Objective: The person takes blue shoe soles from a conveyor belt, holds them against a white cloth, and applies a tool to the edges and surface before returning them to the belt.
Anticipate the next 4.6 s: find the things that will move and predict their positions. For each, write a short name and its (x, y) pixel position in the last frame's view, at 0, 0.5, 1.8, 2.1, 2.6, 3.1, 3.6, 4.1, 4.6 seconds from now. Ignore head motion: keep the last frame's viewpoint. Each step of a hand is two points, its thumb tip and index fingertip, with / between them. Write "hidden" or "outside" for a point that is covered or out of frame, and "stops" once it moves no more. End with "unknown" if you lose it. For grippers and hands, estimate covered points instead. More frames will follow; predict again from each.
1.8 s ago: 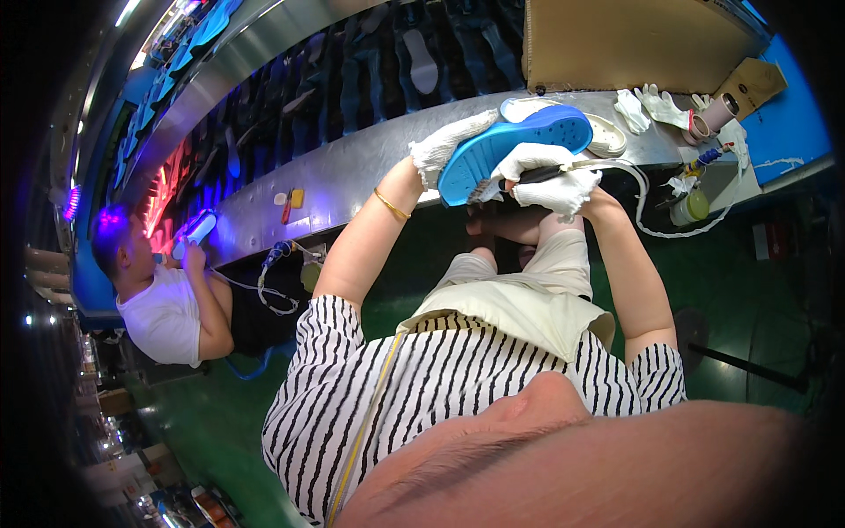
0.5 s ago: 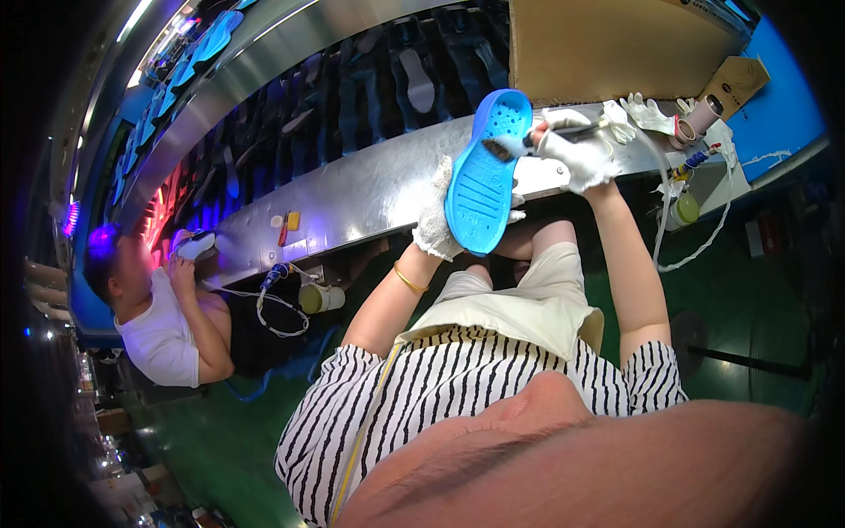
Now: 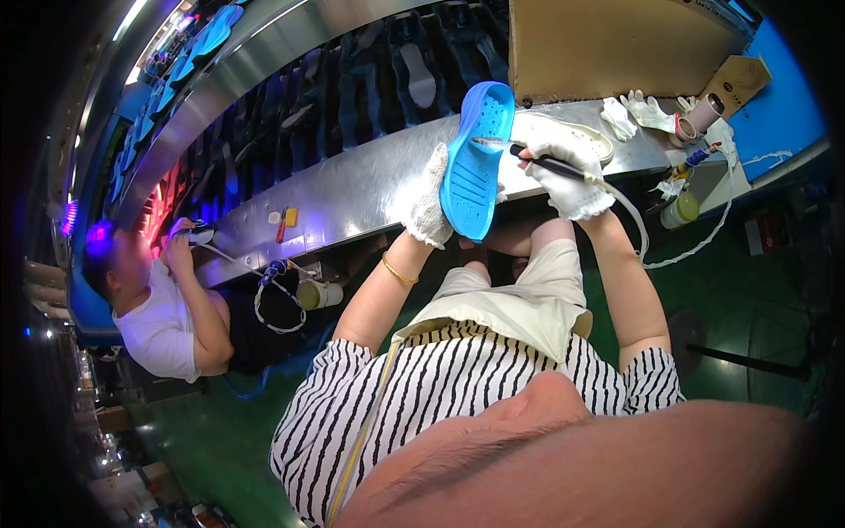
glue brush with hose: (544, 161) (512, 186) (560, 165) (575, 161) (560, 169) (596, 194) (537, 189) (513, 201) (491, 224)
blue shoe sole: (475, 161) (465, 146) outside outside outside outside hidden hidden hidden
blue shoe sole: hidden hidden (200, 35) (214, 27) (220, 34) (430, 243) (453, 232) (466, 230) (449, 235)
left hand: (436, 149)/(480, 147) (419, 141)/(465, 135) (214, 56)/(207, 42) (216, 49)/(215, 43) (138, 71)/(162, 48) (393, 124)/(393, 174) (389, 184)/(457, 172) (411, 193)/(459, 169) (405, 183)/(463, 174)
right hand: (525, 173)/(524, 162) (512, 206)/(511, 194) (556, 179)/(561, 165) (555, 167)/(561, 152) (538, 175)/(541, 163) (566, 193)/(573, 183) (512, 196)/(519, 182) (492, 201)/(498, 185) (488, 229)/(488, 216)

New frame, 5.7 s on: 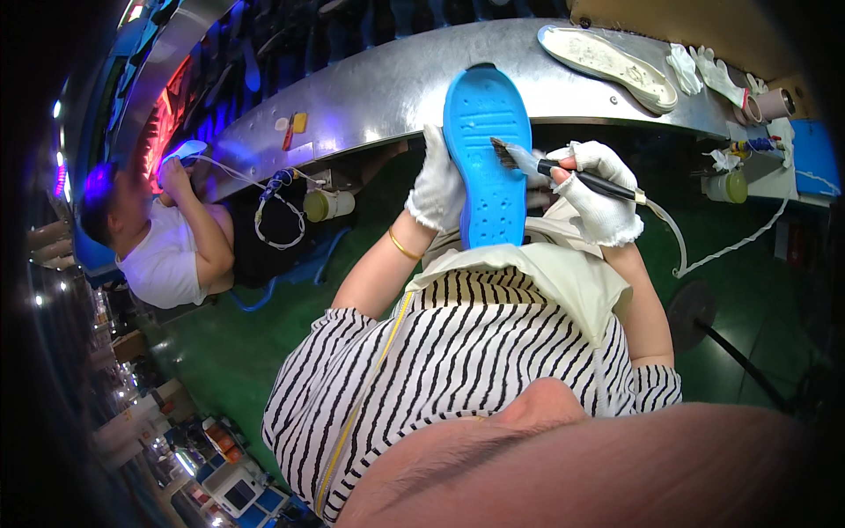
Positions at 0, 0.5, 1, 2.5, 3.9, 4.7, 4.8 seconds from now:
glue brush with hose: (574, 177) (566, 155) (544, 154) (574, 120) (539, 164) (551, 144) (546, 152)
blue shoe sole: (488, 156) (469, 97) (434, 56) (488, 55) (490, 86) (475, 44) (473, 39)
left hand: (419, 119)/(517, 123) (402, 93)/(505, 81) (351, 73)/(478, 24) (475, 14)/(498, 42) (433, 57)/(500, 50) (406, 65)/(489, 36) (403, 65)/(486, 34)
right hand: (553, 174)/(561, 166) (536, 160)/(546, 150) (531, 153)/(537, 140) (561, 130)/(561, 120) (527, 161)/(521, 138) (526, 148)/(527, 130) (523, 152)/(524, 134)

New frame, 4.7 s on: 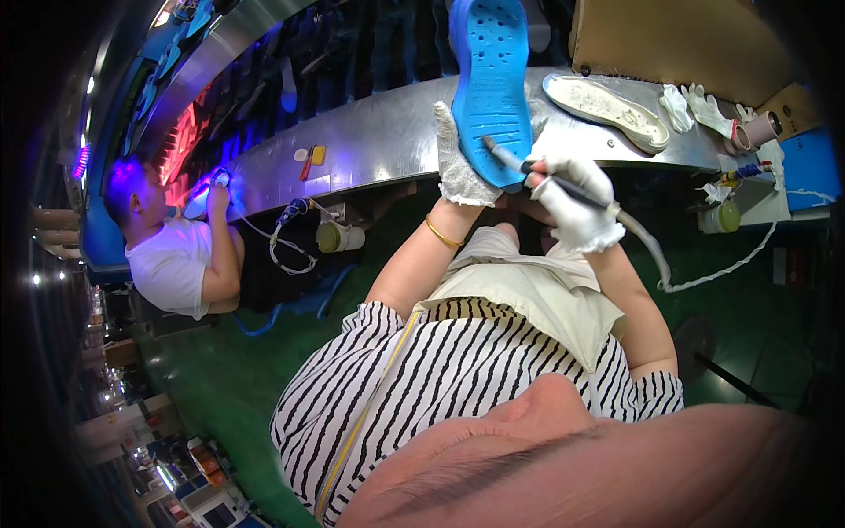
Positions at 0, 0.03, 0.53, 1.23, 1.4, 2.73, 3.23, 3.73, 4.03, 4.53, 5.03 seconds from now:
glue brush with hose: (554, 181) (550, 188) (552, 176) (547, 200) (563, 179) (615, 138) (627, 153) (638, 143) (632, 132) (614, 116) (618, 118)
blue shoe sole: (491, 90) (490, 85) (491, 77) (492, 68) (507, 78) (530, 136) (480, 84) outside stops
left hand: (431, 106)/(502, 84) (428, 105)/(500, 81) (426, 87)/(490, 75) (433, 61)/(500, 58) (439, 64)/(502, 68) (491, 101)/(545, 126) (421, 64)/(484, 63) outside outside outside outside
right hand: (533, 184)/(534, 168) (530, 189)/(531, 172) (533, 189)/(531, 177) (530, 205)/(535, 194) (542, 187)/(547, 170) (608, 137)/(611, 129) (609, 157)/(613, 149) (632, 148)/(641, 134) (624, 139)/(633, 127) (615, 125)/(623, 114) (613, 123)/(622, 115)

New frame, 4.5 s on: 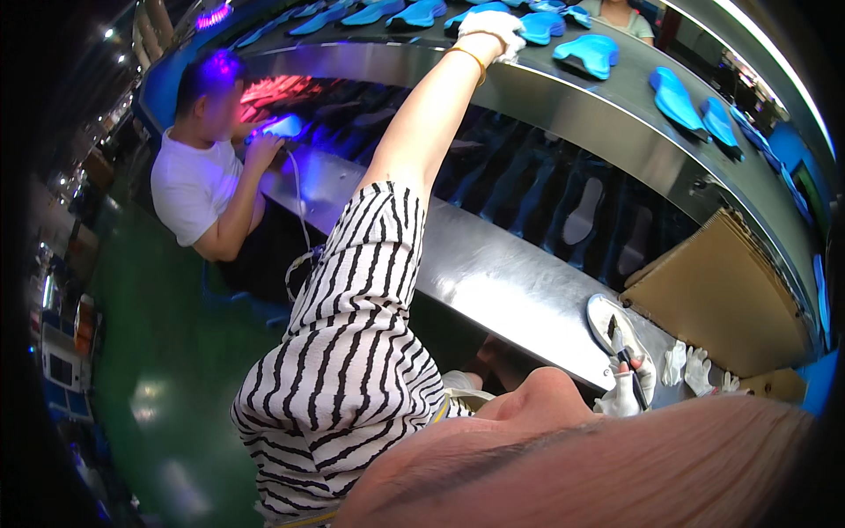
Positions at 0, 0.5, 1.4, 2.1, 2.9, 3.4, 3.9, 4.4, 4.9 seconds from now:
glue brush with hose: (627, 363) (628, 365) (631, 385) (625, 399) (577, 386) (563, 393) (525, 416) (559, 409) (547, 401)
blue shoe sole: hidden hidden (438, 6) (507, 205) (520, 382) (520, 378) (511, 370) (532, 346) (523, 289)
left hand: (525, 47)/(523, 29) (478, 24)/(481, 5) (458, 34)/(454, 20) (372, 52)/(408, 123) (499, 313)/(546, 330) (504, 316)/(547, 330) (504, 304)/(552, 342) (502, 324)/(551, 350) (476, 273)/(563, 287)
right hand: (623, 370)/(635, 365) (623, 367)/(633, 364) (625, 385)/(636, 380) (616, 399)/(628, 394) (562, 381)/(575, 370) (542, 389)/(560, 373) (515, 414)/(525, 407) (542, 404)/(548, 400) (535, 398)/(543, 390)

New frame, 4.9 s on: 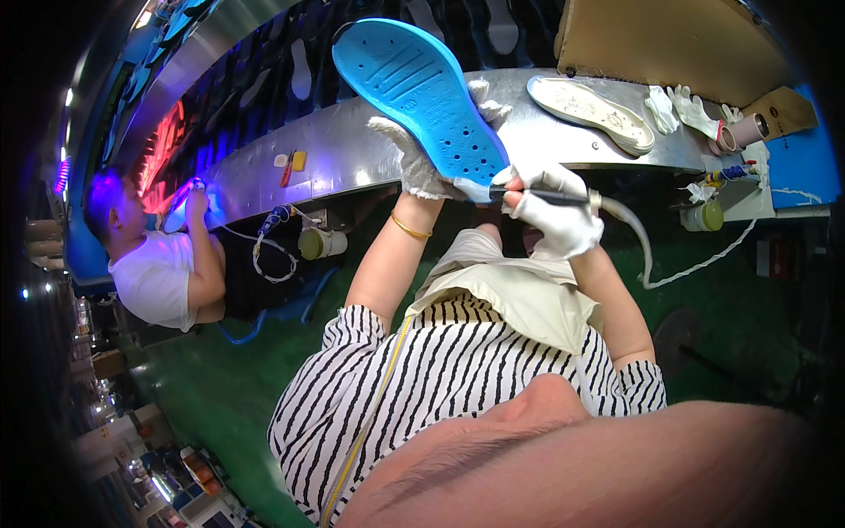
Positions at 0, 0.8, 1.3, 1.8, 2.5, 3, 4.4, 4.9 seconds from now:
glue brush with hose: (528, 194) (529, 185) (552, 161) (570, 152) (563, 178) (536, 217) (540, 193) (546, 193)
blue shoe sole: (422, 106) (488, 114) (494, 129) (420, 113) (509, 172) (488, 142) (479, 91) (486, 79)
left hand: (368, 125)/(462, 79) (480, 84)/(504, 106) (504, 87)/(510, 104) (366, 69)/(441, 63) (466, 129)/(517, 130) (441, 112)/(499, 106) (414, 111)/(476, 89) (426, 86)/(483, 79)
right hand: (512, 197)/(515, 185) (511, 196)/(511, 185) (534, 175)/(532, 165) (551, 163)/(560, 146) (539, 181)/(540, 163) (526, 216)/(531, 199) (523, 199)/(522, 185) (530, 202)/(526, 191)

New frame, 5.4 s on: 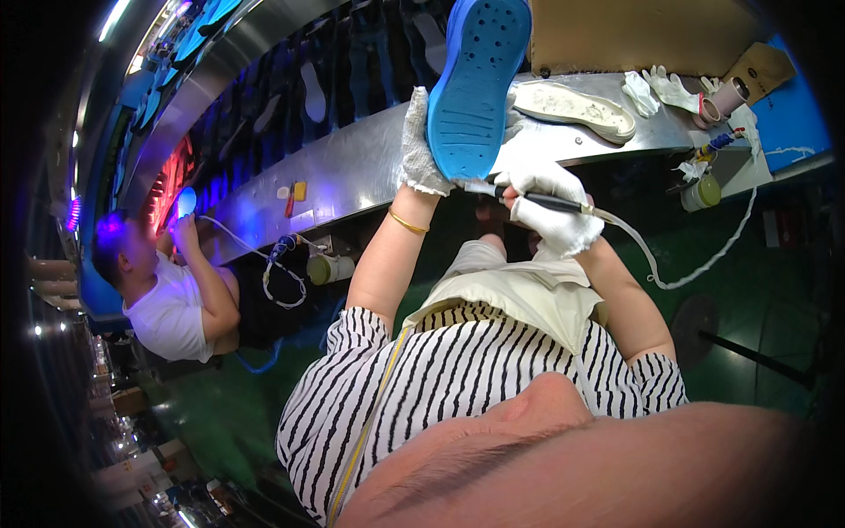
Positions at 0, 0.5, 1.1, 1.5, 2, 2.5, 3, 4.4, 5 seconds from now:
glue brush with hose: (528, 197) (526, 189) (554, 177) (570, 167) (550, 163) (561, 140) (565, 145) (573, 141) (568, 136)
blue shoe sole: (475, 90) (509, 105) (523, 146) (514, 124) (497, 126) (508, 145) (494, 140) outside outside
left hand: (413, 91)/(471, 85) (457, 80)/(505, 96) (500, 105)/(518, 125) (476, 95)/(520, 113) (449, 120)/(512, 121) (458, 132)/(522, 138) (455, 132)/(500, 133) outside (210, 35)/(196, 34)
right hand: (516, 207)/(514, 196) (517, 201)/(516, 189) (547, 194)/(543, 184) (558, 182)/(553, 170) (526, 178)/(528, 166) (552, 146)/(551, 135) (545, 158)/(548, 148) (562, 153)/(567, 140) (557, 148)/(562, 136)

